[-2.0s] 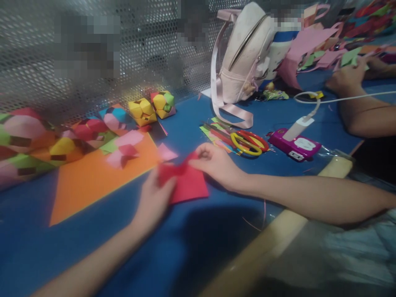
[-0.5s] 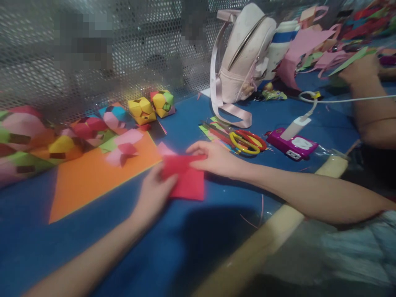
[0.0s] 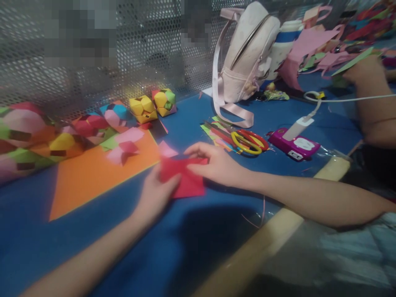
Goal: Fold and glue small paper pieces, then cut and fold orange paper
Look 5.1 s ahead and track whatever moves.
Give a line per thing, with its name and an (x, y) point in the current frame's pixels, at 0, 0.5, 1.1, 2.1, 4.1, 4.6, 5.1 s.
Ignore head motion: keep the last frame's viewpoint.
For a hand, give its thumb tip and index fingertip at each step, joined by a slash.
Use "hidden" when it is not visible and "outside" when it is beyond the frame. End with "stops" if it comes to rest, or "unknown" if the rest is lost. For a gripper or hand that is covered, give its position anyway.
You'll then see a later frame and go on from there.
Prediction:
right hand: (189, 166)/(184, 158) (191, 164)/(186, 156) (190, 164)/(188, 154) (185, 168)/(181, 169) (186, 168)/(190, 172) (183, 169)/(182, 176) (184, 164)/(189, 167)

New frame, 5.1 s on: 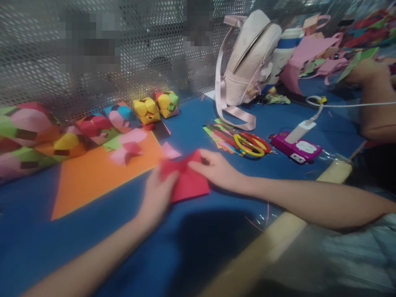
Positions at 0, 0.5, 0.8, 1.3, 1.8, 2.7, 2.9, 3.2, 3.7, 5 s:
red origami paper: (186, 178) (192, 186) (194, 187) (191, 190) (190, 190) (190, 193) (189, 192) stops
right hand: (189, 164)/(193, 168) (187, 169)/(193, 172) (186, 170)/(191, 176) (188, 178)/(186, 179) (191, 172)/(191, 180) (189, 176)/(192, 183) (188, 177)/(191, 181) (187, 174)/(187, 179) (186, 175)/(187, 180) (188, 173)/(183, 177)

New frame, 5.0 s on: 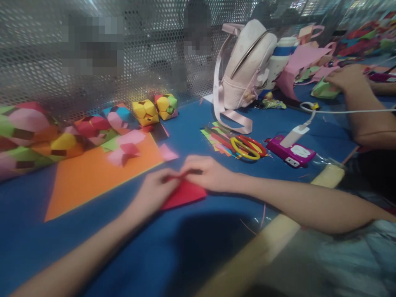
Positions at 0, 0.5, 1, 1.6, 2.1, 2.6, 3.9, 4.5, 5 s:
red origami paper: (184, 192) (183, 188) (183, 189) (181, 187) (180, 184) (181, 192) (179, 186) (180, 191) (182, 192)
left hand: (181, 178)/(182, 182) (178, 180)/(185, 175) (182, 180)/(184, 178) (178, 178)/(181, 176) (168, 181)/(180, 172) (182, 177)/(183, 178) (177, 172)/(181, 177) (177, 177)/(182, 176) (178, 180)/(179, 175)

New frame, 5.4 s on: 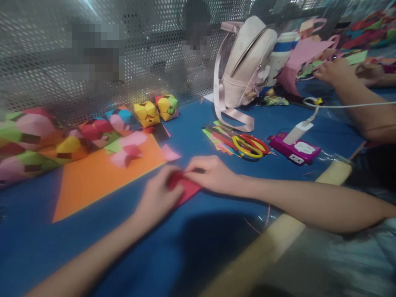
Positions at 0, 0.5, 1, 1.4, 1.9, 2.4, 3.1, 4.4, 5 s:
left hand: (179, 183)/(183, 174) (171, 184)/(183, 168) (181, 178)/(189, 174) (180, 178)/(186, 176) (178, 174)/(176, 180) (179, 177)/(177, 180) (176, 179)/(177, 179) (179, 177)/(181, 170) (180, 181)/(179, 181)
right hand: (185, 174)/(185, 180) (186, 173)/(185, 179) (186, 174)/(182, 180) (187, 173)/(183, 180) (186, 169)/(188, 167) (188, 174)/(185, 180) (187, 174)/(183, 173) (186, 169)/(186, 176) (187, 176)/(186, 182)

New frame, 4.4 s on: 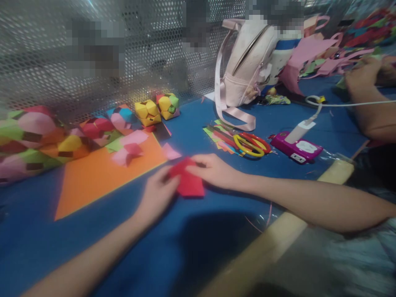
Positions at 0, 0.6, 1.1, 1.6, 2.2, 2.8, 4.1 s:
red origami paper: (188, 179) (187, 187) (188, 185) (189, 185) (187, 185) (184, 179) (187, 185)
left hand: (180, 176)/(182, 169) (181, 179)/(180, 179) (181, 179)/(183, 176) (181, 180)/(184, 179) (180, 179)/(183, 177) (179, 176)/(181, 171) (179, 179)/(181, 176)

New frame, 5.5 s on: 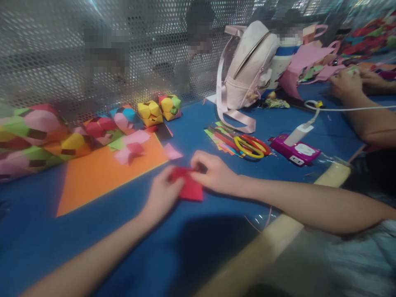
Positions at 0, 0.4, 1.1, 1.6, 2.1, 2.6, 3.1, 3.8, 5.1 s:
red origami paper: (189, 185) (189, 187) (190, 183) (188, 188) (189, 184) (190, 187) (191, 187) (192, 186) (196, 193)
left hand: (181, 179)/(184, 176) (185, 177)/(182, 181) (182, 178)/(184, 177) (183, 179)/(183, 179) (183, 178)/(184, 176) (185, 176)/(183, 180) (183, 179)/(183, 180) (184, 180)/(186, 178) (188, 180)/(188, 188)
right hand: (192, 171)/(196, 172) (191, 175)/(188, 179) (190, 166)/(191, 171) (189, 177)/(188, 180) (186, 165)/(186, 173) (183, 174)/(188, 174) (185, 169)/(188, 173) (185, 170)/(191, 173) (185, 173)/(187, 177)

